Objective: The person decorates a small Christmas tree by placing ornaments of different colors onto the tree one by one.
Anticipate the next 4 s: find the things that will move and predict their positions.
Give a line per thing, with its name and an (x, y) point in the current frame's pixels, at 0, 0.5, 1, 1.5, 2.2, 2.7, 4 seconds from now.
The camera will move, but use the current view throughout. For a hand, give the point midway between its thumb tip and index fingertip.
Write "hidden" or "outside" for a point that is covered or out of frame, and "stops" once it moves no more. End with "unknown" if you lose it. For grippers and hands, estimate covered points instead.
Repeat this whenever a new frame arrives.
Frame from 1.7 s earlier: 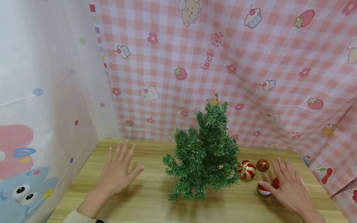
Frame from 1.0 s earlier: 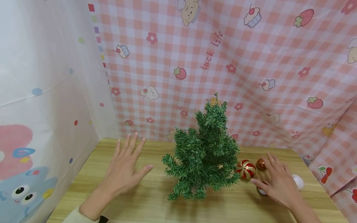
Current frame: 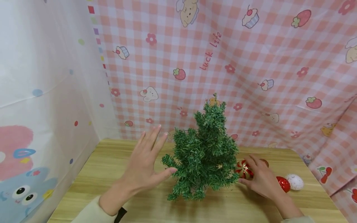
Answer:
large red and gold striped ornament: (244, 170) (244, 169) (244, 169) (248, 165) (257, 162) (262, 161) (278, 174)
left hand: (171, 148) (186, 150) (197, 152) (196, 148) (191, 147) (189, 146) (196, 160)
right hand: (237, 165) (237, 165) (237, 165) (240, 162) (249, 160) (256, 158) (279, 173)

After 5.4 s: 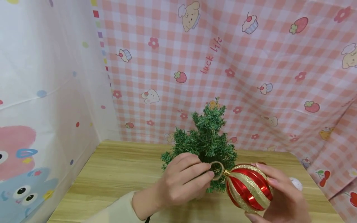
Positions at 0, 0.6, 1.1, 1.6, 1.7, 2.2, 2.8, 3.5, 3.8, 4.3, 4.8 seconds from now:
large red and gold striped ornament: (249, 188) (244, 177) (241, 173) (235, 174) (234, 174) (222, 177) (215, 182) (210, 185) (207, 186) (204, 182) (204, 182)
left hand: (211, 175) (208, 156) (208, 154) (205, 148) (205, 148) (203, 153) (202, 155) (199, 158) (198, 151) (208, 140) (215, 131)
right hand: (252, 191) (246, 179) (241, 175) (234, 176) (233, 177) (220, 178) (213, 182) (207, 183) (206, 184) (217, 185) (241, 175)

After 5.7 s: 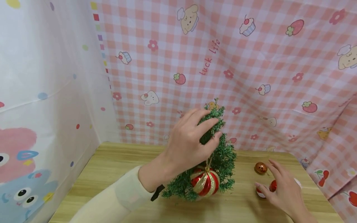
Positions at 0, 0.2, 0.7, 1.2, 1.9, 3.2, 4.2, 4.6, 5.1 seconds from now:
small green Christmas tree: (208, 157) (208, 157) (206, 157) (203, 156) (202, 155) (202, 153) stops
red and white ball ornament: (262, 191) (262, 191) (263, 192) (263, 191) (264, 192) (267, 189) (273, 182) (274, 178) (273, 171)
left hand: (216, 127) (214, 126) (211, 126) (207, 126) (201, 124) (194, 124) (206, 117) stops
right hand: (254, 170) (254, 177) (254, 185) (255, 187) (256, 188) (259, 187) (265, 182) (265, 179) (265, 172)

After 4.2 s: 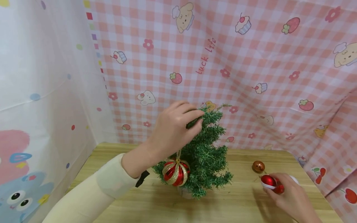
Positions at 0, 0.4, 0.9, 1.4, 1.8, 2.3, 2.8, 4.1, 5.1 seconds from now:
red and white ball ornament: (268, 182) (269, 179) (268, 173) (263, 168) (260, 165) (256, 161) (248, 158) (228, 157) (221, 158)
left hand: (201, 117) (201, 117) (200, 116) (201, 117) (202, 119) (201, 133) (205, 144) (206, 151) (198, 146)
right hand: (262, 181) (262, 178) (262, 171) (260, 166) (256, 164) (254, 161) (246, 157) (226, 157) (218, 158)

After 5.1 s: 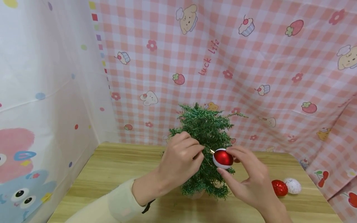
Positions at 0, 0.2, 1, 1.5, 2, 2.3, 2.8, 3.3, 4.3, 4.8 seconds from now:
red and white ball ornament: (223, 159) (222, 161) (213, 175) (207, 178) stops
left hand: (200, 147) (199, 148) (200, 149) (200, 150) (204, 140) (203, 125) (209, 116) (210, 118) (205, 117) (205, 118)
right hand: (220, 159) (219, 161) (209, 173) (207, 175) (219, 172) (229, 170) (246, 165) (260, 165) (270, 179) (270, 181)

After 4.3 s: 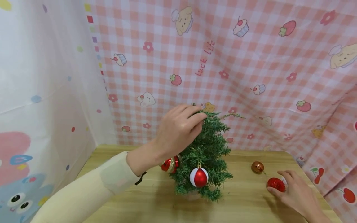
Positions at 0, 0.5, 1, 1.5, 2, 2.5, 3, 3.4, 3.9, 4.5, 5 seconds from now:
red textured ball ornament: (276, 186) (276, 186) (276, 187) (277, 188) (278, 187) (280, 180) (278, 175) (274, 172) (269, 169) hidden hidden
left hand: (202, 117) (202, 118) (200, 119) (201, 120) (201, 120) (210, 120) (207, 121) (205, 122) (203, 122) (200, 121) (195, 137)
right hand: (267, 177) (267, 180) (268, 182) (268, 182) (270, 182) (273, 178) (272, 173) (268, 169) (268, 167) (263, 164) (257, 162)

